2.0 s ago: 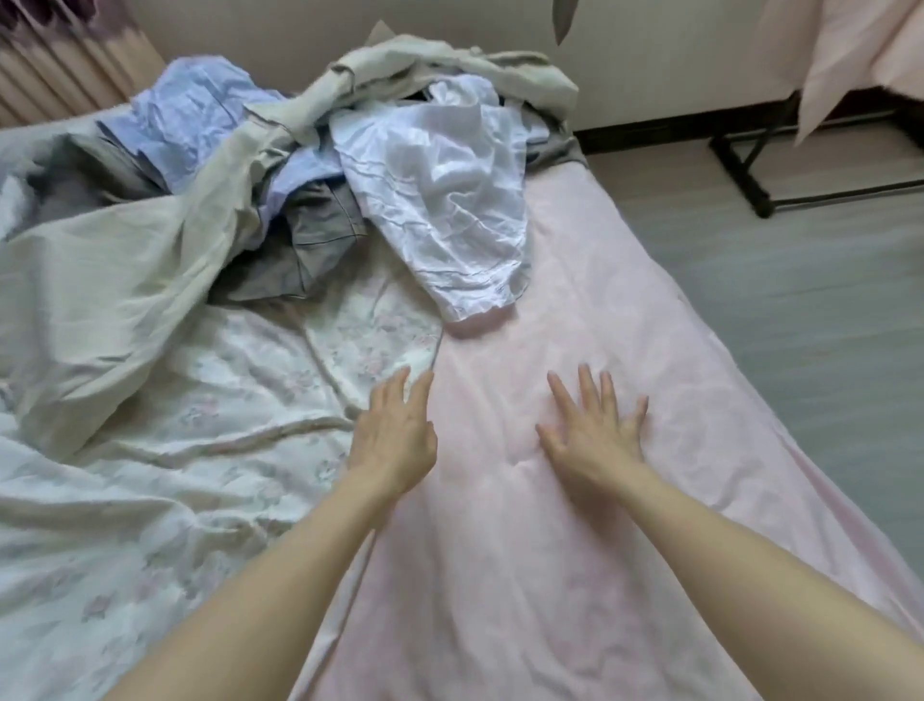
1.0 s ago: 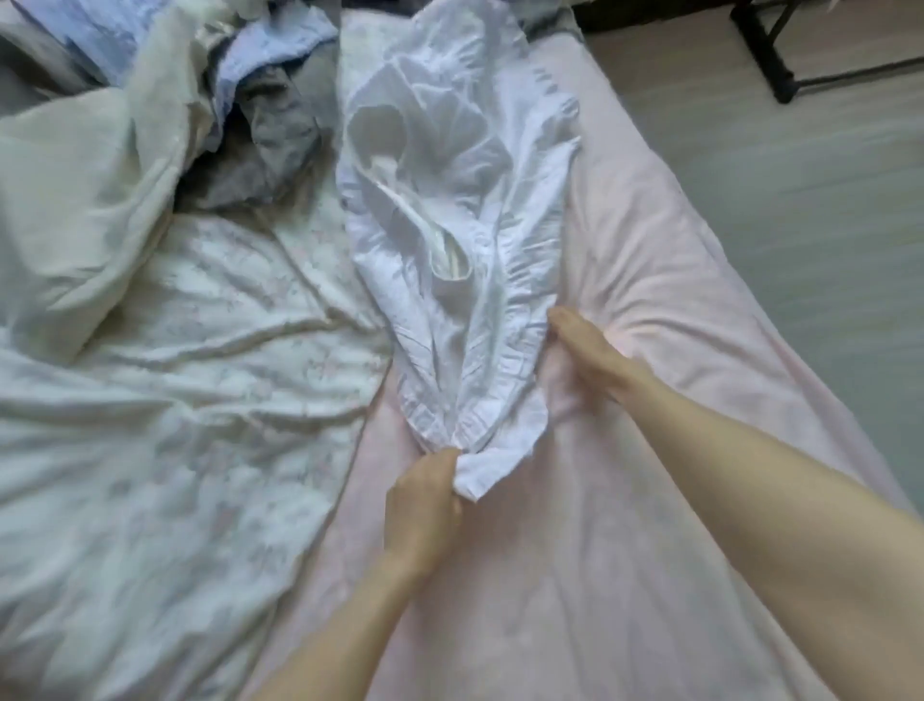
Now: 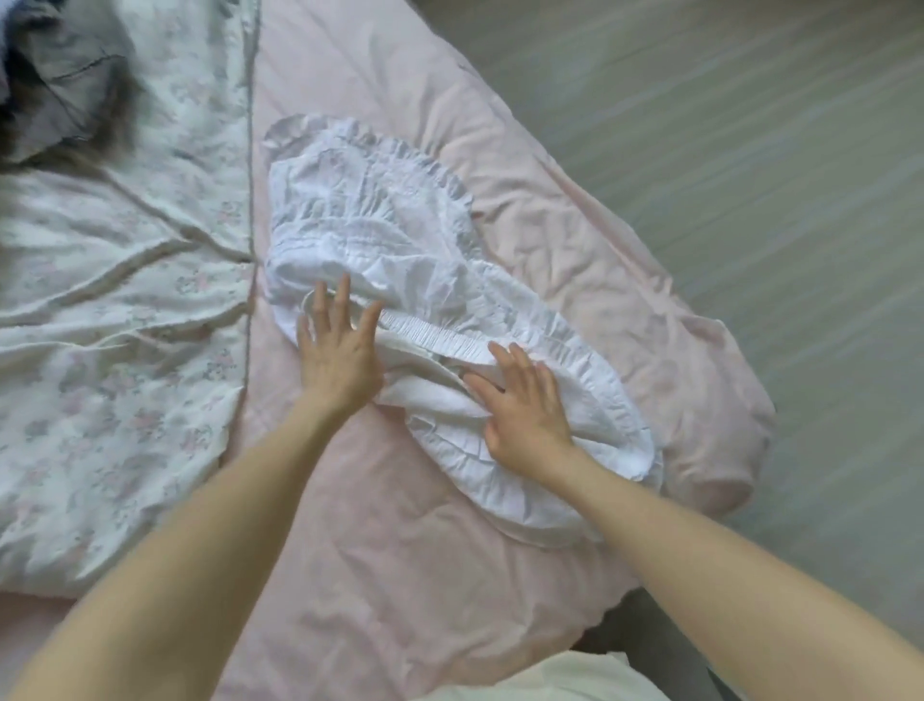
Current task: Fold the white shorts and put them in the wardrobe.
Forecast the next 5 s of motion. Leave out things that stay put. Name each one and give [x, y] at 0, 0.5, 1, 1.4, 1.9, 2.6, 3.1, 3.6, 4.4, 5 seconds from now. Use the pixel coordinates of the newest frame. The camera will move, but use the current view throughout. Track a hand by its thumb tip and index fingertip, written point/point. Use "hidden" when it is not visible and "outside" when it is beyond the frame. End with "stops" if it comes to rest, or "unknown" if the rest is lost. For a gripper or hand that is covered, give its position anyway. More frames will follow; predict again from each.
white shorts: [440, 332] [476, 339] [810, 276] hidden hidden hidden hidden hidden [625, 459] [577, 365]
left hand: [366, 352]/[373, 300] [390, 380]/[388, 372] [420, 228]/[428, 207] unknown
right hand: [498, 412]/[468, 367] [601, 342]/[598, 332] outside unknown

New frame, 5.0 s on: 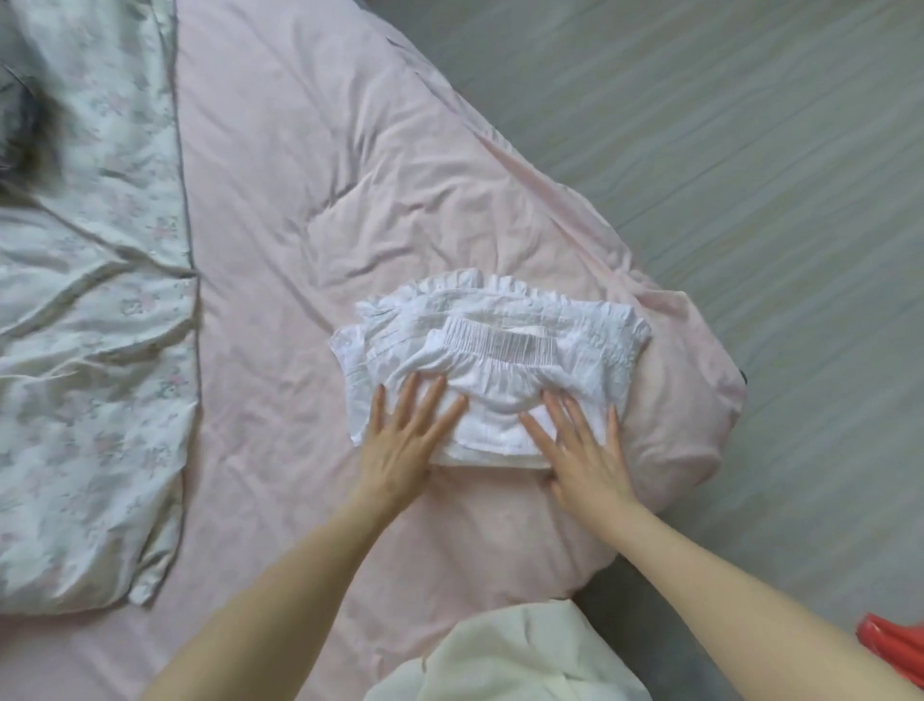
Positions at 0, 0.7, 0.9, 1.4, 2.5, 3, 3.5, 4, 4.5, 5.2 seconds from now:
white shorts: [491, 369] [505, 338] [499, 351] [510, 346] outside hidden hidden hidden hidden hidden
left hand: [427, 448]/[459, 387] [448, 326]/[442, 281] [479, 365]/[457, 311] [517, 318]/[482, 313] unknown
right hand: [561, 476]/[523, 404] [580, 328]/[595, 286] [537, 371]/[544, 322] [569, 387]/[578, 339] outside unknown

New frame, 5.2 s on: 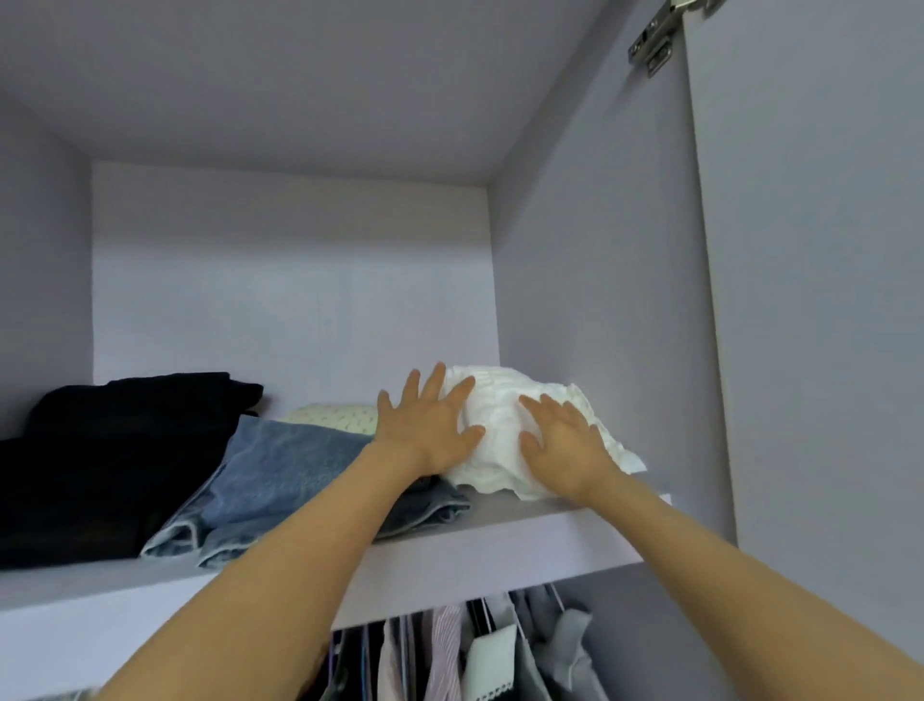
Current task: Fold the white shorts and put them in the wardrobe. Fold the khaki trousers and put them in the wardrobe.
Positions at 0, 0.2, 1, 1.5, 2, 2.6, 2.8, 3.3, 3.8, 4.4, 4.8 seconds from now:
left hand: [481, 421]/[470, 370] [396, 468]/[386, 409] unknown
right hand: [522, 428]/[522, 392] [494, 486]/[472, 449] unknown

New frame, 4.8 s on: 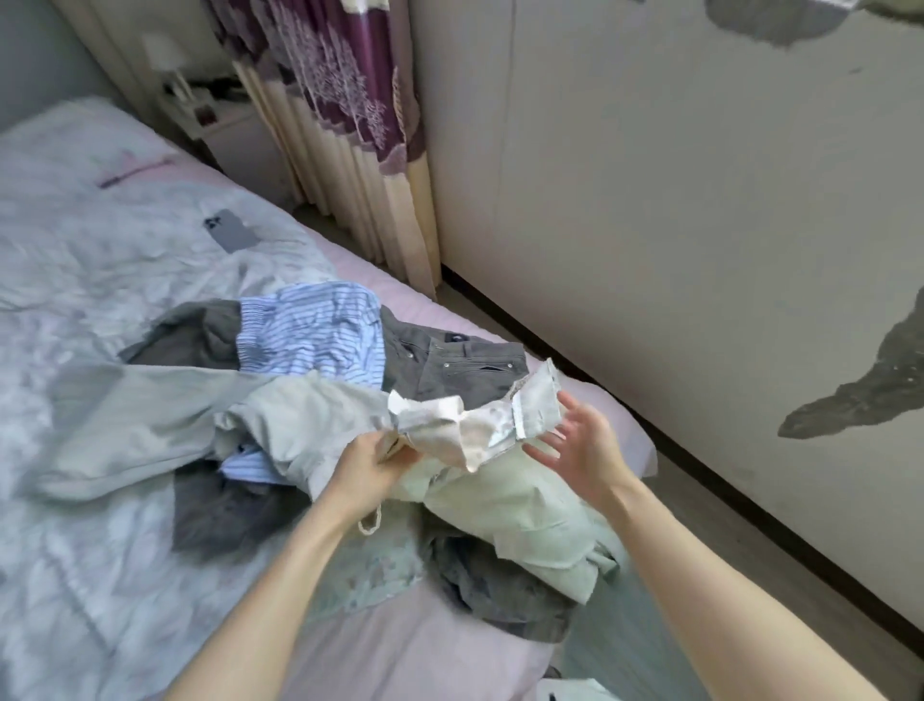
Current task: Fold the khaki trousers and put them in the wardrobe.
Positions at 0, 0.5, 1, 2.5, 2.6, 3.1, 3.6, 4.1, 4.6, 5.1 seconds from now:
khaki trousers: [390, 441] outside outside hidden hidden hidden hidden hidden hidden hidden
left hand: [417, 451]/[422, 459] outside outside unknown
right hand: [553, 408]/[539, 393] [536, 633]/[531, 630] outside unknown

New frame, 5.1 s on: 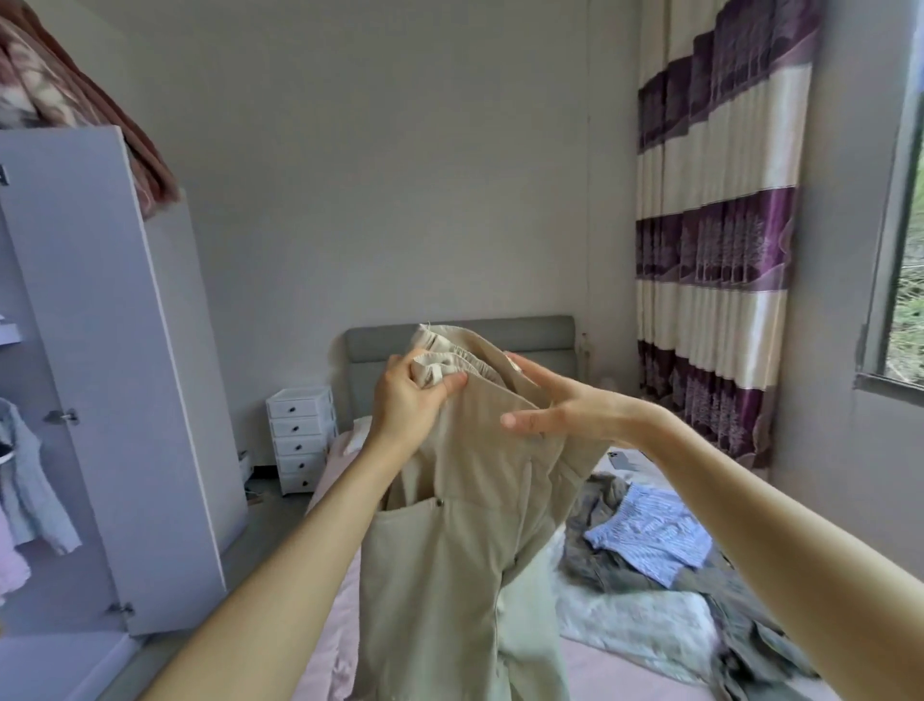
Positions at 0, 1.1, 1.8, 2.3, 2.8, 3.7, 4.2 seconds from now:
khaki trousers: [462, 520] outside [134, 653] [286, 499] [450, 505] [475, 640] [475, 665]
left hand: [461, 370]/[446, 356] [496, 550]/[448, 478] [83, 337]/[21, 329] [296, 366]/[278, 359] [444, 433]/[438, 430] [465, 623]/[462, 608] [490, 652]/[491, 629]
right hand: [497, 423]/[490, 355] [842, 500]/[667, 499] [214, 399]/[223, 390] [349, 396]/[351, 384] [478, 447]/[480, 439] [487, 644]/[482, 631] [503, 613]/[513, 607]

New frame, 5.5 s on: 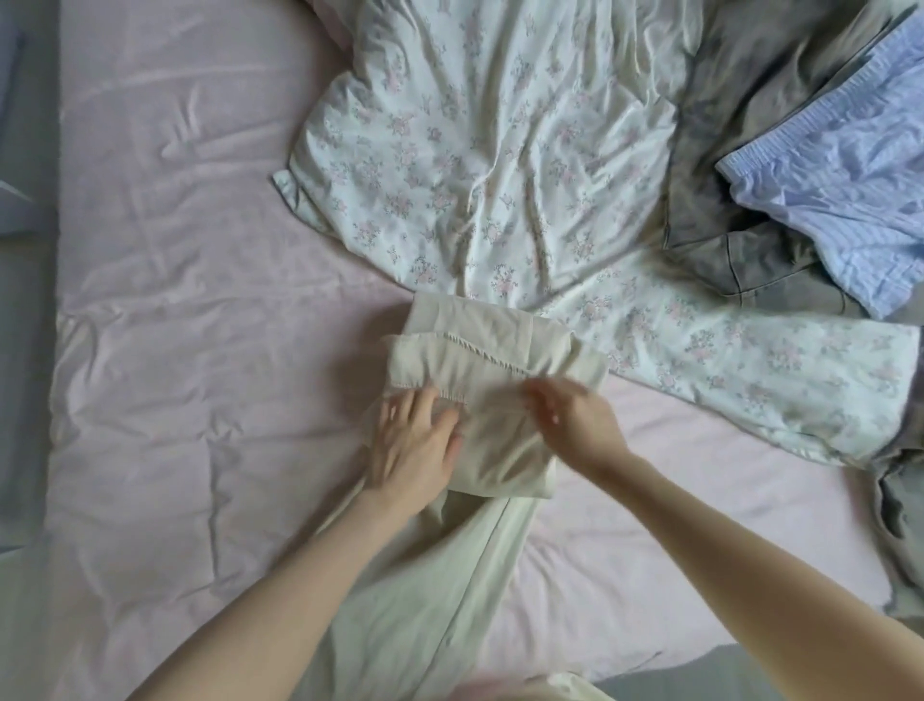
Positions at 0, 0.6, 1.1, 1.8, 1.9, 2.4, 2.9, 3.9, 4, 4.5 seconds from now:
khaki trousers: [469, 455] [471, 433] [477, 428] [476, 450] [477, 448] [481, 462] [104, 571] hidden hidden hidden
left hand: [453, 444]/[449, 424] [476, 453]/[487, 402] [438, 369]/[440, 336] [458, 457]/[445, 413] [440, 425]/[406, 404] [444, 449]/[400, 416] outside unknown
right hand: [532, 397]/[521, 387] [528, 336]/[542, 319] [522, 444]/[526, 419] [502, 461]/[522, 403] [517, 461]/[556, 412] [516, 469]/[524, 452] [208, 544]/[212, 490] unknown

